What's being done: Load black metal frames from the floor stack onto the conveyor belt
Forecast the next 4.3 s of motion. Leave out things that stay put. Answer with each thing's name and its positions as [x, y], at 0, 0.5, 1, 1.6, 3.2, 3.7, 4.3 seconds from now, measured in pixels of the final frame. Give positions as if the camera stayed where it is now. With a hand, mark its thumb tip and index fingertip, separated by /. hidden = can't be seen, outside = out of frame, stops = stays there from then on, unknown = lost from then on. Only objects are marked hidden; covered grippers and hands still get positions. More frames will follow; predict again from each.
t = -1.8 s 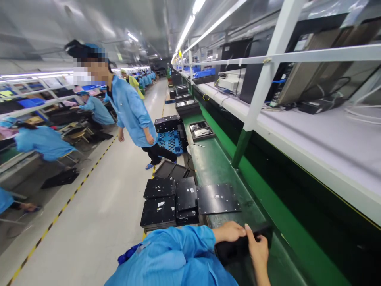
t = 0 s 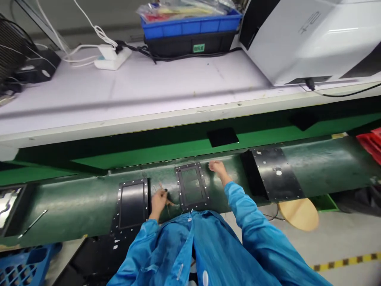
glossy black screen panel: [223, 137] [220, 136] [216, 135] [188, 193] [191, 186] stops
left hand: [165, 194]/[166, 193] [185, 202]/[181, 206] [182, 200]/[181, 202] [184, 208]/[185, 199] [185, 199]/[182, 203] [186, 204]/[180, 205] [182, 207]/[179, 208]

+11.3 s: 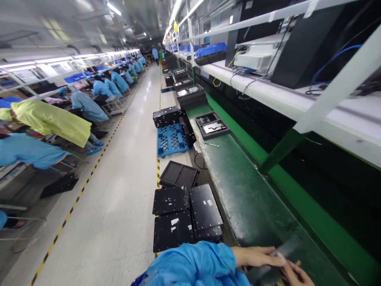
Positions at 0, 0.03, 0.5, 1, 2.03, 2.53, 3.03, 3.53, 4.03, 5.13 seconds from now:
black metal cover plate: [275, 261] [273, 258] [250, 249] [246, 256] [266, 244] [279, 258] [298, 279] outside stops
black slotted metal frame: [275, 269] [272, 269] [258, 252] [259, 241] outside outside stops
left hand: [286, 263]/[282, 255] [284, 260]/[281, 251] [247, 236]/[250, 236] [234, 237]/[237, 240] [293, 245]/[292, 241] outside outside outside unknown

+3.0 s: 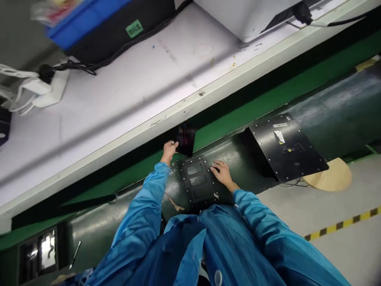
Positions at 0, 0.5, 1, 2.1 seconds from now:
black metal cover plate: [139, 233] [136, 242] stops
glossy black screen panel: [185, 139] [182, 198] [193, 234] [197, 185]
left hand: [179, 141]/[175, 145] [175, 204]/[173, 205] [180, 209]/[176, 210] [195, 193]/[190, 189]
right hand: [212, 168]/[212, 167] [201, 189]/[198, 198] [198, 200]/[198, 189] [210, 185]/[209, 186]

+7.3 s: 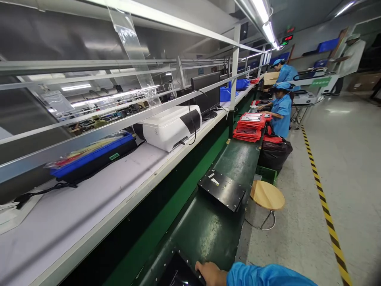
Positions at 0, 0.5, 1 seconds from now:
glossy black screen panel: [180, 276] [182, 285] [183, 282]
right hand: outside/[197, 275] outside/[194, 273] outside/[192, 262]

